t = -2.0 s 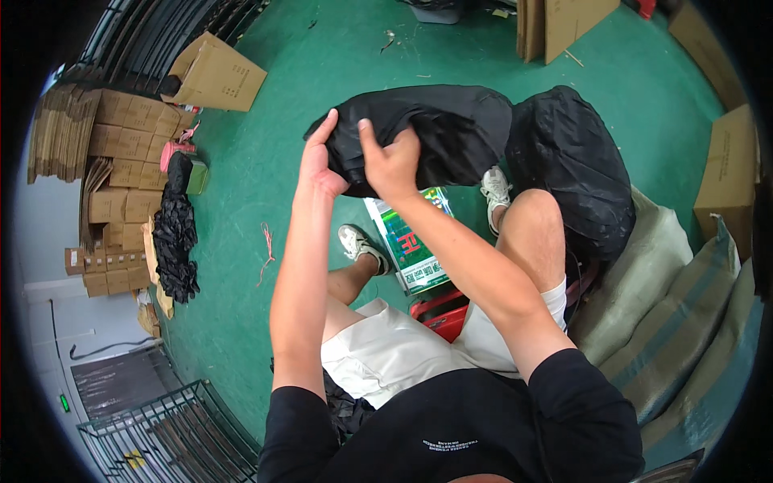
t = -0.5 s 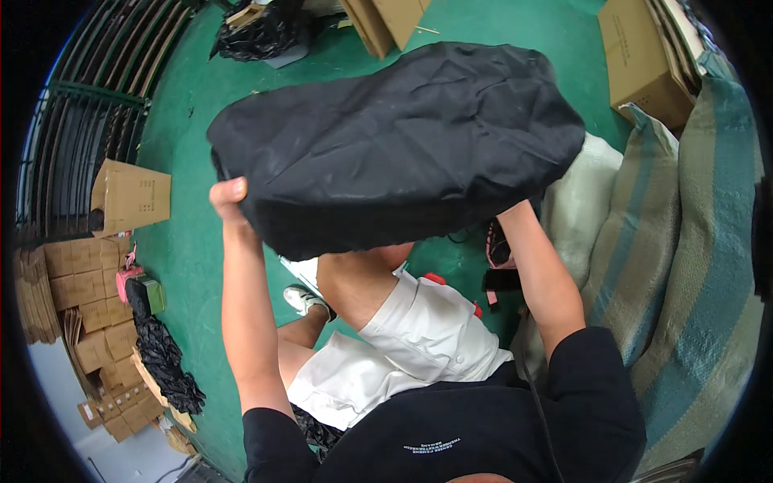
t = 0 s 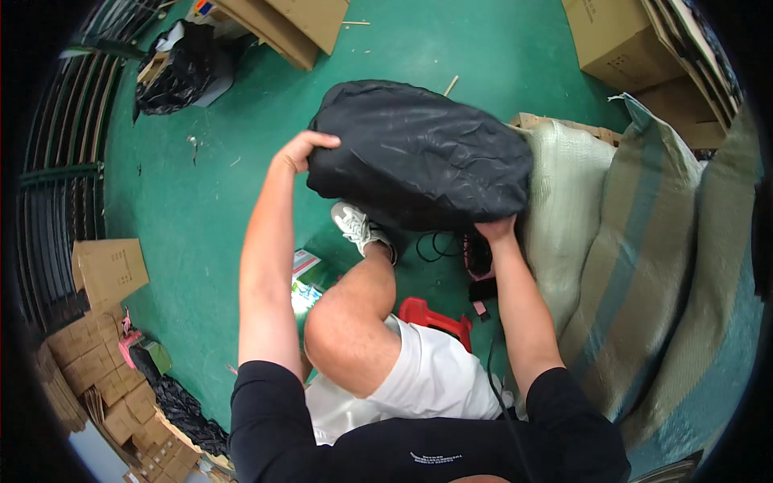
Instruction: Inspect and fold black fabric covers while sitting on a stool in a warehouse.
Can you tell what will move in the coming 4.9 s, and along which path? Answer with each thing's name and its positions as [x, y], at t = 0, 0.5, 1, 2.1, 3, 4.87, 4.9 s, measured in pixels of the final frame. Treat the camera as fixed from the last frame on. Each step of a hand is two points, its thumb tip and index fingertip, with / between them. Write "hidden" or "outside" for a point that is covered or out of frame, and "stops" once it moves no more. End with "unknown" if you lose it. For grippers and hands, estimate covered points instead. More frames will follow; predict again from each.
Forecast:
stack of black fabric covers: [420, 155] [421, 152] [422, 153] [409, 150] [333, 201] stops
green printed metal tin: [306, 285] [306, 285] [306, 285] [306, 285] [332, 296] [327, 291] [327, 291]
left hand: [332, 139]/[338, 133] [344, 132]/[344, 119] [357, 126]/[331, 96] [246, 262]/[225, 240] [280, 447]/[260, 438] [314, 447]/[301, 435] [314, 447]/[301, 435]
right hand: [506, 188]/[488, 166] [512, 187]/[492, 172] [492, 179]/[514, 158] [463, 154]/[478, 119] [296, 343]/[285, 325] [292, 326]/[281, 311] [293, 328]/[282, 312]

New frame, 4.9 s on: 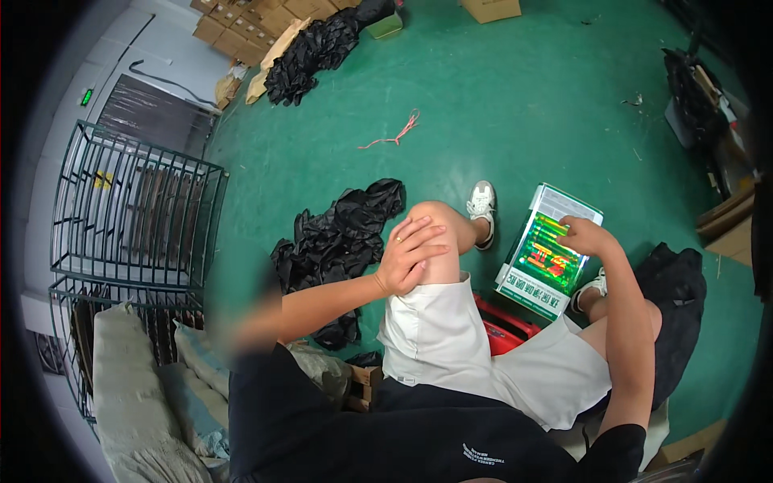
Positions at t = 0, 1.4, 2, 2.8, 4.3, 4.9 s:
black fabric cover: hidden hidden hidden [357, 226] [589, 163] [614, 174]
left hand: [424, 264]/[447, 249] [433, 258]/[454, 243] [405, 269]/[388, 264] [361, 224]/[367, 228] [566, 137]/[562, 127] [593, 185]/[596, 168]
right hand: [561, 240]/[563, 223] [562, 241]/[564, 225] [581, 255]/[581, 241] [599, 275]/[600, 259] [628, 168]/[607, 164] [625, 179]/[628, 172]

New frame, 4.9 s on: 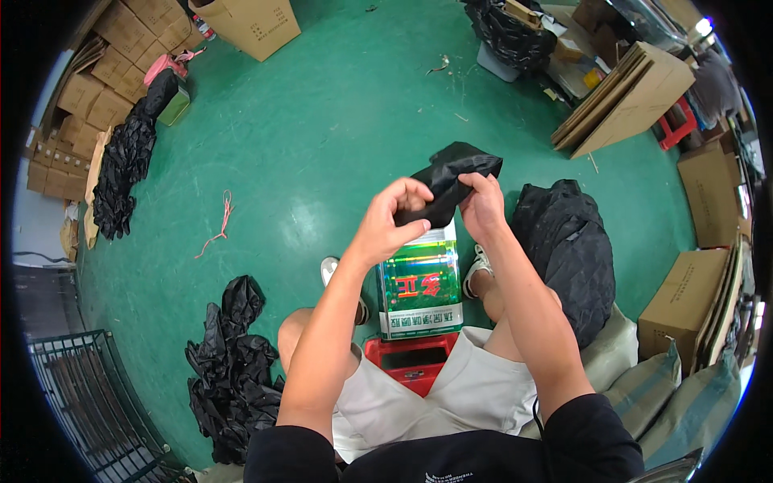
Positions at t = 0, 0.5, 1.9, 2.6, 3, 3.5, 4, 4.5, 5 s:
black fabric cover: [447, 184] [436, 215] [414, 168] [425, 172] [442, 183] [427, 217] [405, 242] [420, 224] [415, 212]
left hand: [427, 218]/[422, 194] [391, 188]/[401, 203] [412, 187]/[335, 149] [382, 174]/[374, 145] [400, 176]/[401, 168] [412, 199]/[415, 209] [340, 173]/[382, 187] [346, 163]/[388, 168] [343, 178]/[372, 161]
right hand: [462, 176]/[462, 166] [479, 185]/[457, 165] [482, 160]/[439, 155] [506, 159]/[481, 153] [499, 171]/[485, 148] [462, 182]/[472, 160] [459, 190]/[435, 193] [510, 199]/[456, 180] [507, 159]/[457, 160]

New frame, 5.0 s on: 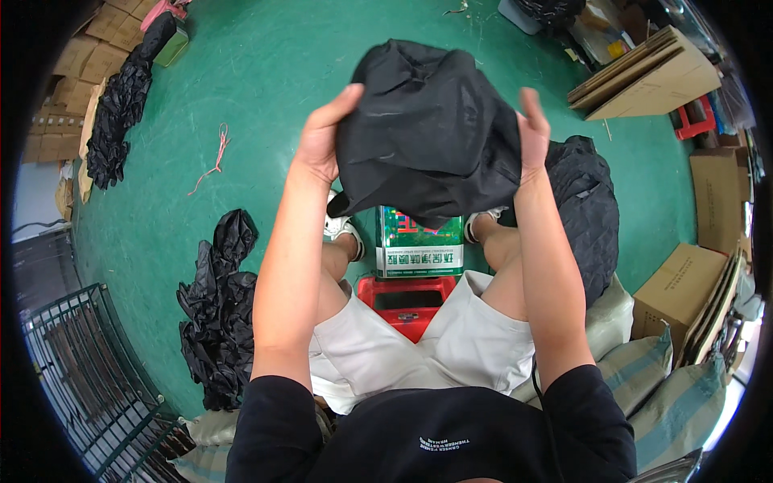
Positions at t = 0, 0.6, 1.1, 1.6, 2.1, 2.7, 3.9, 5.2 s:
black fabric cover: [425, 135] [417, 116] [418, 129] [431, 135] [421, 127] [418, 196] [422, 204] [415, 196]
left hand: [347, 92]/[381, 78] [337, 83]/[363, 90] [367, 102]/[339, 85] [382, 101]/[356, 81] [377, 134]/[379, 116] [369, 213]/[357, 206] [375, 236]/[371, 242] [369, 201]/[368, 211]
right hand: [529, 94]/[474, 88] [508, 104]/[482, 96] [491, 99]/[483, 89] [486, 106]/[485, 99] [474, 127]/[471, 129] [469, 213]/[473, 216] [464, 240]/[462, 244] [471, 216]/[469, 220]

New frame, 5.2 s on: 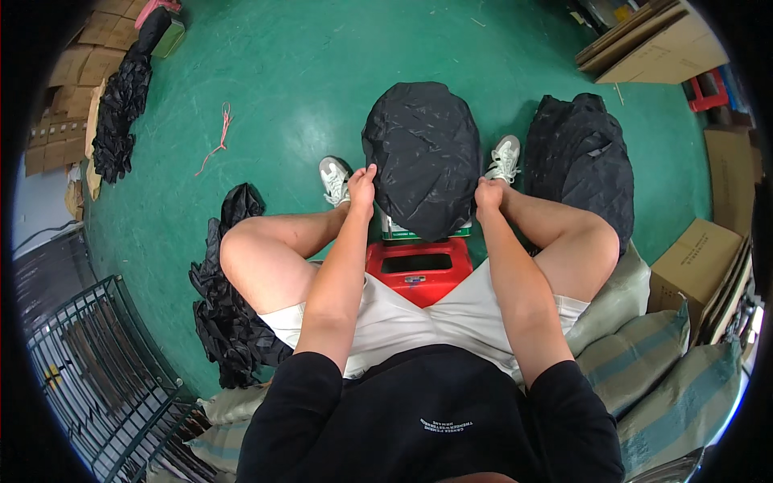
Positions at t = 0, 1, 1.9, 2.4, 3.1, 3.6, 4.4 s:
black fabric cover: [422, 157] [424, 165] [428, 160] [407, 202] stops
black fabric cover: hidden hidden hidden [275, 347] [275, 347] [280, 337] [261, 336]
left hand: [374, 164]/[373, 173] [369, 114]/[377, 124] [381, 201]/[383, 213] [397, 220]/[393, 228] [290, 327]/[290, 331] [305, 316]/[301, 316] [229, 317]/[226, 317]
right hand: [481, 177]/[480, 182] [476, 194]/[474, 198] [476, 207]/[481, 212] [538, 120]/[540, 126] [552, 110]/[554, 114] [617, 132]/[616, 138] [596, 142]/[597, 145]

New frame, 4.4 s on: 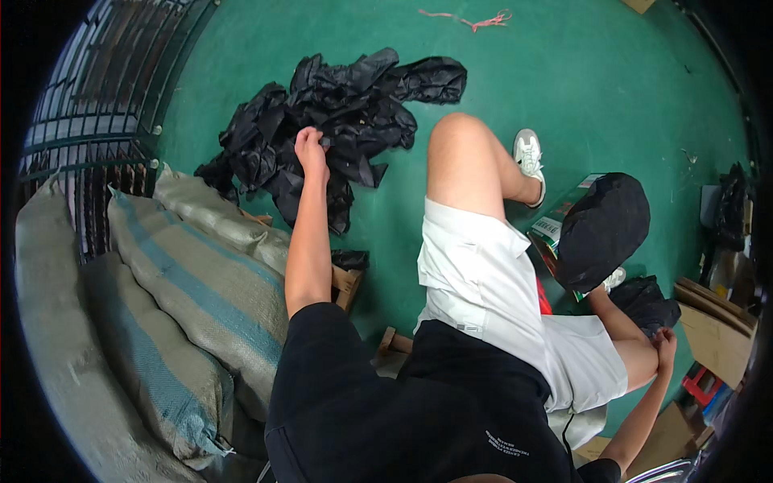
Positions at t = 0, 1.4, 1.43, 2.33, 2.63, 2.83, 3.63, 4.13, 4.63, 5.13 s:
black fabric cover: [319, 181] [694, 226] [695, 226] [686, 236] [683, 239] [684, 245] [678, 205] [683, 208] [691, 226] [687, 230]
left hand: [321, 133]/[318, 130] [707, 159]/[693, 158] [707, 159]/[691, 159] [689, 194]/[708, 194] [688, 207]/[703, 214] [691, 204]/[700, 211] [672, 125]/[676, 140] [676, 131]/[676, 137] [684, 189]/[684, 172] [684, 202]/[679, 199]
right hand: [660, 329]/[658, 331] [704, 228]/[693, 211] [706, 230]/[695, 211] [687, 216]/[681, 201] [683, 228]/[678, 210] [689, 238]/[679, 216] [680, 251]/[687, 223] [696, 235]/[695, 222] [704, 230]/[703, 215] [696, 224]/[693, 211]

